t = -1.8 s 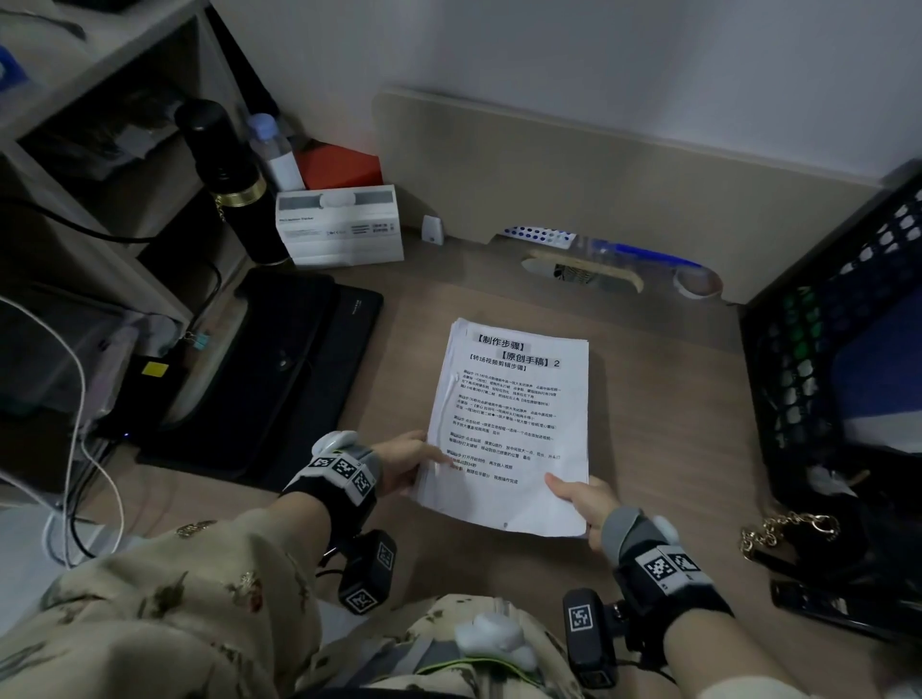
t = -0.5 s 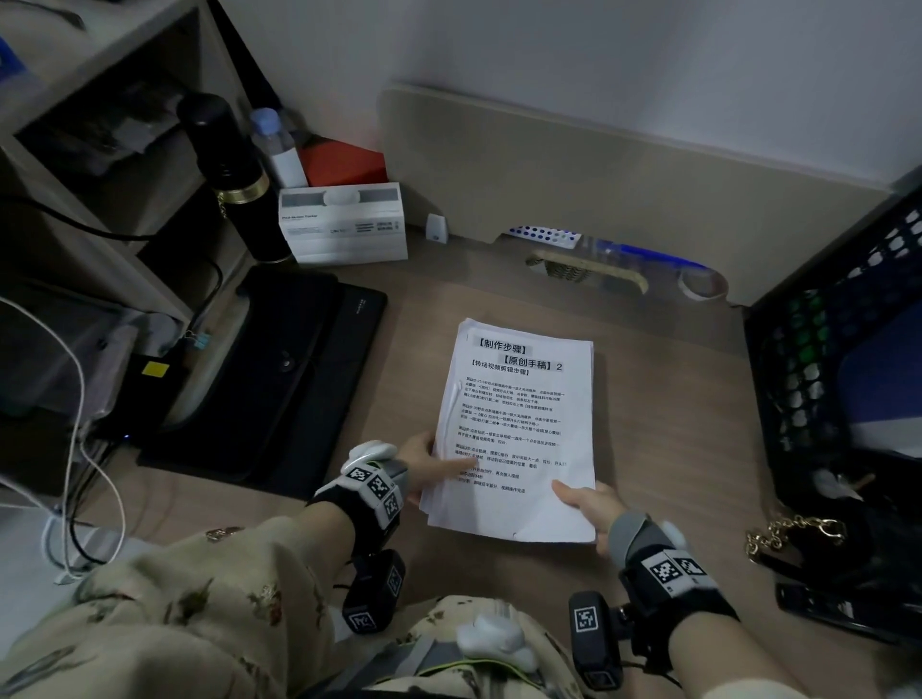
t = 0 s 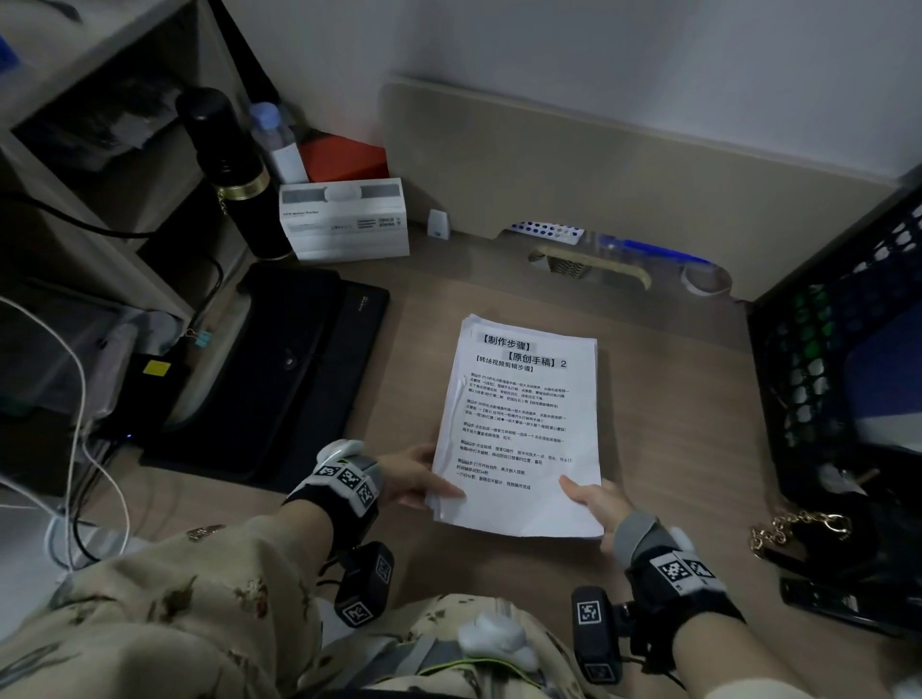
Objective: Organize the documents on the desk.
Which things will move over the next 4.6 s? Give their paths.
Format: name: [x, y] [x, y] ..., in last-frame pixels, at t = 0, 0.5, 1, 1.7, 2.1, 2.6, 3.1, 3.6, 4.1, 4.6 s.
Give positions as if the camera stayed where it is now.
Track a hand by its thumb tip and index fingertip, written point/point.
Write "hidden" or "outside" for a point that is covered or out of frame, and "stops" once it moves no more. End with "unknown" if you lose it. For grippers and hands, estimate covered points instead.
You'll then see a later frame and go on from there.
stack of printed papers: [517, 428] [520, 427] [520, 423] [523, 421] [511, 395] [457, 327] [454, 330] [440, 335] [438, 340] [494, 400]
sheet with bold bracketed headings: [520, 427] [523, 425] [546, 421] [565, 431] [566, 418] [623, 381] [488, 319] [465, 321] [447, 312] [447, 312]
mostly blank sheet with short text: hidden hidden hidden hidden hidden [459, 326] [455, 329] [441, 334] [440, 339] [495, 398]
left hand: [458, 497]/[460, 462] [454, 500]/[462, 464] [478, 467]/[463, 460] [488, 446]/[470, 448] [468, 421]/[462, 412] [407, 365]/[413, 367] [405, 364]/[409, 369] [389, 365]/[393, 372] [392, 370]/[396, 373] [445, 419]/[444, 417]
right hand: [555, 484]/[560, 479] [561, 477]/[573, 465] [596, 475]/[590, 476] [612, 486]/[606, 477] [614, 469]/[607, 459] [665, 438]/[671, 430] [536, 369]/[541, 354] [517, 361]/[522, 356] [522, 345]/[512, 354] [546, 427]/[568, 408]

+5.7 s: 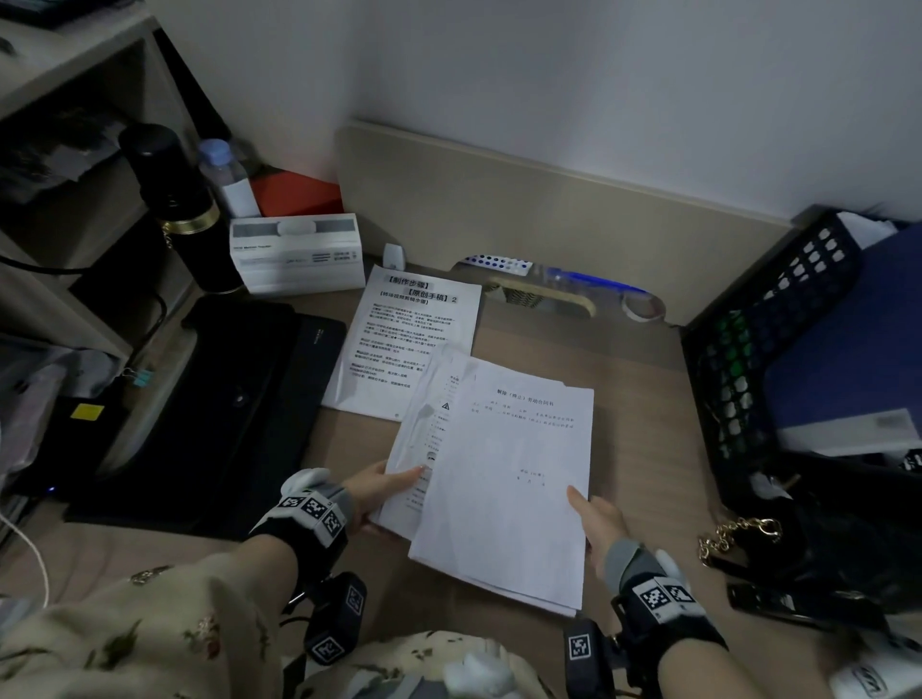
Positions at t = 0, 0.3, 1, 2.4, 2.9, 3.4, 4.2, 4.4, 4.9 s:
stack of printed papers: [468, 461] [469, 461] [470, 422] [452, 398] [475, 427] [476, 454] [487, 458] [491, 448] [503, 417]
mostly blank sheet with short text: [509, 480] [508, 480] [616, 424] [537, 376] stops
worksheet with small pictures: hidden hidden [473, 422] [455, 397] [477, 426] [501, 460] [511, 459] [511, 448] [521, 417]
left hand: [429, 471]/[417, 476] [432, 477]/[420, 475] [419, 452]/[420, 446] [415, 423]/[403, 432] [417, 457]/[420, 453] [414, 436]/[422, 458] [435, 457]/[426, 454] [433, 451]/[428, 444] [439, 432]/[439, 431]
right hand: [566, 493]/[563, 502] [563, 500]/[559, 505] [659, 481]/[654, 480] [583, 395]/[605, 385] [531, 442]/[538, 454] [566, 474]/[563, 459] [567, 489]/[562, 488] [570, 471]/[565, 474] [586, 459]/[578, 466]

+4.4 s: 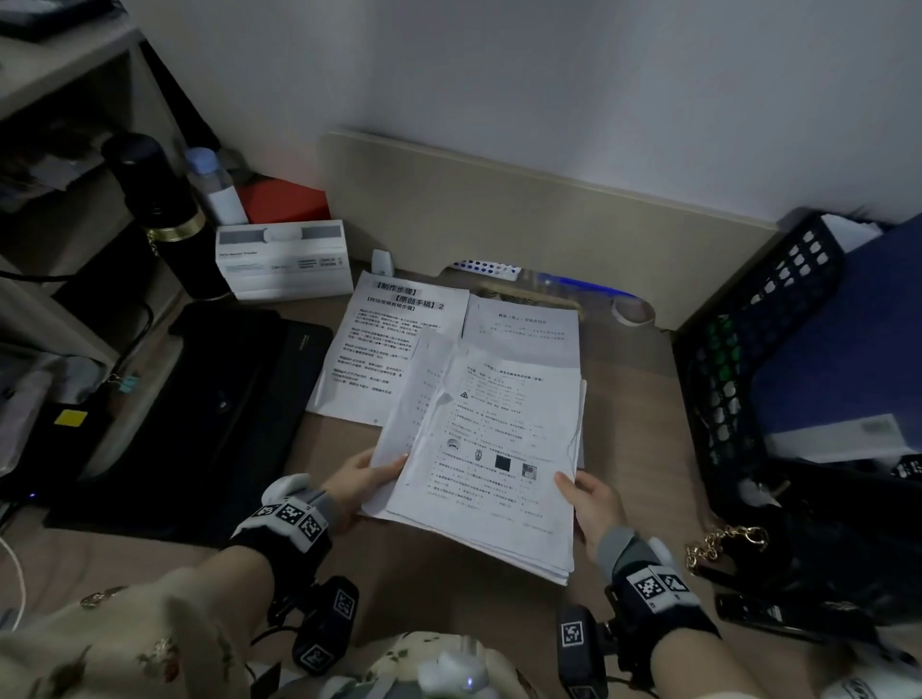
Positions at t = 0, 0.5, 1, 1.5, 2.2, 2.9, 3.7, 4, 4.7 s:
stack of printed papers: [473, 454] [485, 423] [478, 425] [475, 424] [468, 430] [473, 448] [467, 450] [465, 452] [464, 429]
worksheet with small pictures: [493, 454] [503, 423] [493, 425] [491, 422] [483, 432] [507, 434] [624, 409] [628, 409] [631, 412]
sheet with dense text columns: hidden hidden hidden hidden hidden [474, 467] [473, 450] [472, 450] [473, 432]
left hand: [413, 457]/[410, 450] [420, 437]/[421, 436] [417, 433]/[419, 436] [417, 444]/[423, 442] [404, 447]/[411, 444] [427, 443]/[416, 448] [427, 475]/[411, 466] [427, 475]/[408, 472] [418, 470]/[414, 456]
right hand: [554, 478]/[548, 480] [570, 465]/[561, 472] [573, 451]/[561, 461] [559, 447]/[579, 426] [540, 446]/[540, 458] [560, 443]/[557, 437] [673, 417]/[698, 404] [563, 436]/[590, 411] [558, 442]/[554, 467]

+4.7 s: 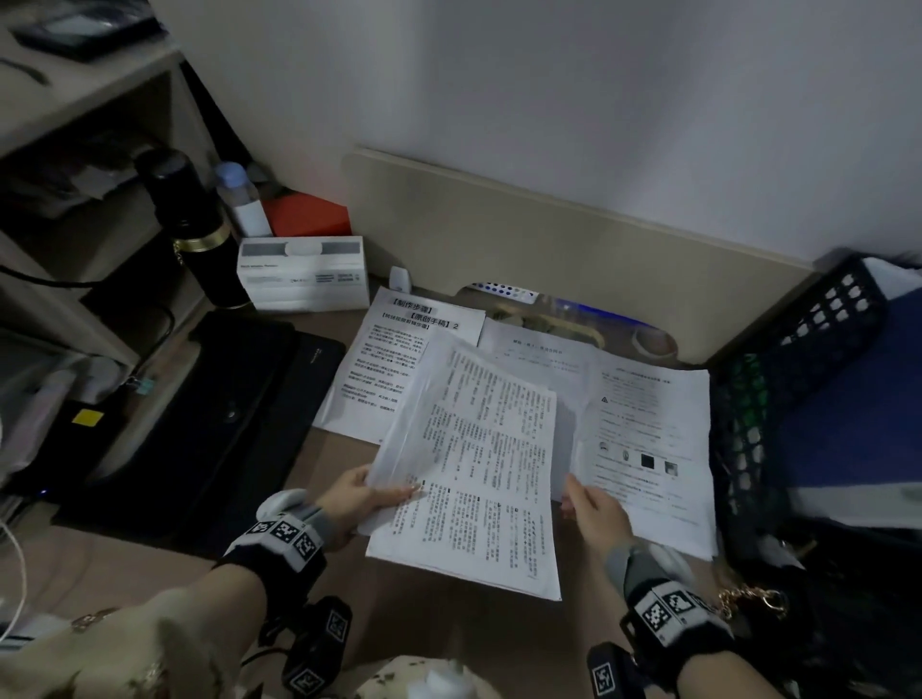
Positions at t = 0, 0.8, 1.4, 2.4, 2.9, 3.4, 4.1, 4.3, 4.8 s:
stack of printed papers: [467, 458] [398, 439] [329, 385] [368, 419] [409, 472] [407, 491] [412, 497] [406, 495] [401, 491]
sheet with dense text columns: [474, 464] [546, 467] [531, 460] [346, 551] [345, 530] stops
sheet with title and paragraphs: hidden [404, 433] [337, 382] [378, 416] [415, 471] [423, 492] [440, 497] stops
left hand: [415, 498]/[414, 482] [336, 469]/[350, 460] [250, 428]/[270, 424] [298, 446]/[314, 446] [343, 486]/[359, 483] [355, 489]/[364, 490] [355, 502]/[357, 497] [354, 502]/[357, 495] [353, 488]/[352, 495]
right hand: [564, 478]/[558, 505] [603, 513]/[601, 502] [575, 522]/[571, 509] [424, 539]/[426, 555] [481, 483]/[490, 496] [479, 507]/[487, 523] [503, 517]/[498, 527] [489, 519]/[483, 515] [474, 526]/[476, 517]

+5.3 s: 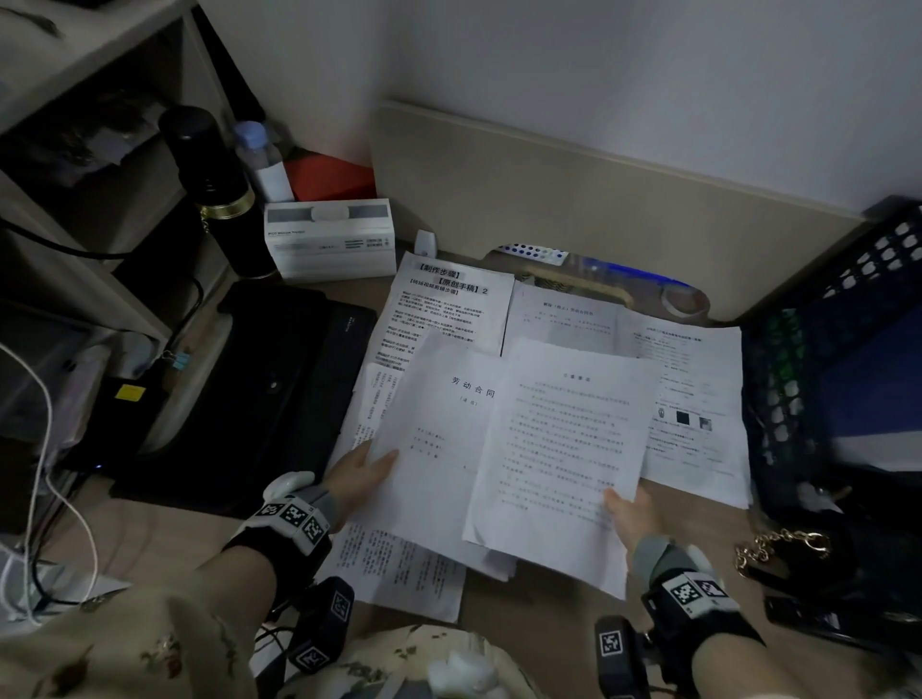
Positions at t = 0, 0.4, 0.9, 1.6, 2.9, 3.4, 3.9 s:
stack of printed papers: [448, 451] [438, 398] [451, 397] [476, 402] [516, 451] [520, 468] [534, 476]
sheet with title and paragraphs: [563, 457] [612, 501] [549, 512] [548, 522] [551, 537] stops
contract with title cover page: [451, 451] [439, 397] [452, 395] [477, 400] [518, 450] [537, 472] [559, 479]
left hand: [397, 446]/[399, 442] [373, 421]/[376, 418] [391, 419]/[391, 419] [418, 418]/[420, 413] [466, 456]/[458, 453] [465, 434]/[444, 453] [486, 490]/[464, 470]
right hand: [609, 493]/[606, 485] [659, 535]/[657, 535] [598, 535]/[596, 525] [598, 543]/[636, 517] [585, 483]/[590, 514] [594, 519]/[600, 530] [633, 519]/[626, 534]

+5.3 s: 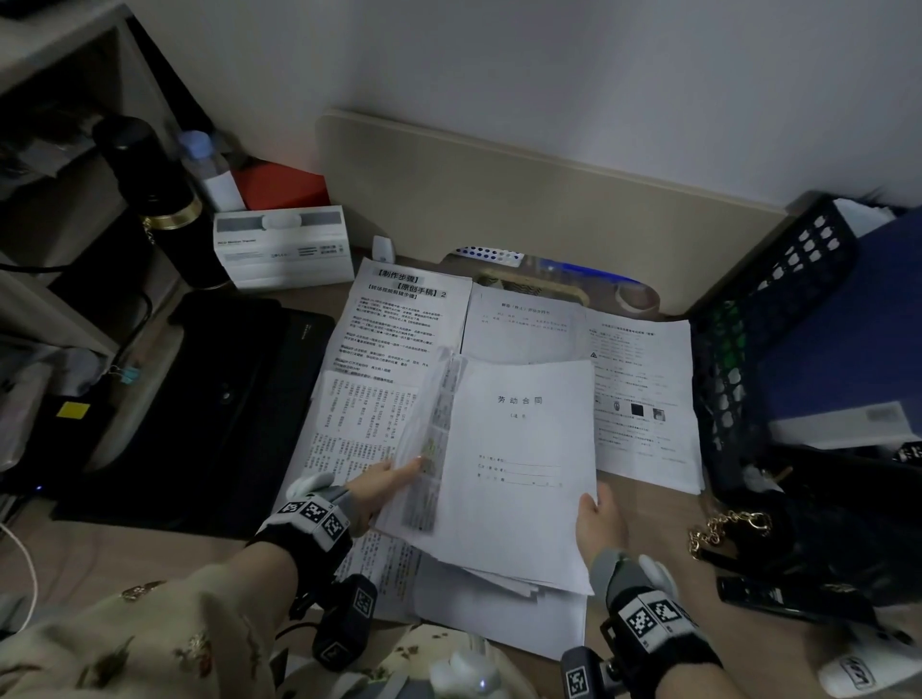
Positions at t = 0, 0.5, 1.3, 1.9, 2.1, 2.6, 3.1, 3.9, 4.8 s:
stack of printed papers: [475, 468] [479, 470] [457, 427] [458, 426] [457, 427] [450, 427] [459, 444] [458, 472] [470, 489]
contract with title cover page: [519, 470] [517, 475] [629, 547] stops
left hand: [434, 453]/[416, 470] [431, 481]/[423, 478] [411, 455]/[409, 453] [413, 454]/[410, 453] [411, 454]/[407, 453] [405, 453]/[402, 452] [408, 465]/[403, 461] [395, 457]/[399, 473] [416, 481]/[400, 481]
right hand: [590, 499]/[582, 492] [576, 510]/[568, 499] [693, 602]/[690, 598] [677, 611]/[723, 592] [648, 582]/[675, 550] [627, 569]/[660, 540] [554, 499]/[553, 505] [529, 515]/[531, 508] [509, 499]/[540, 499]

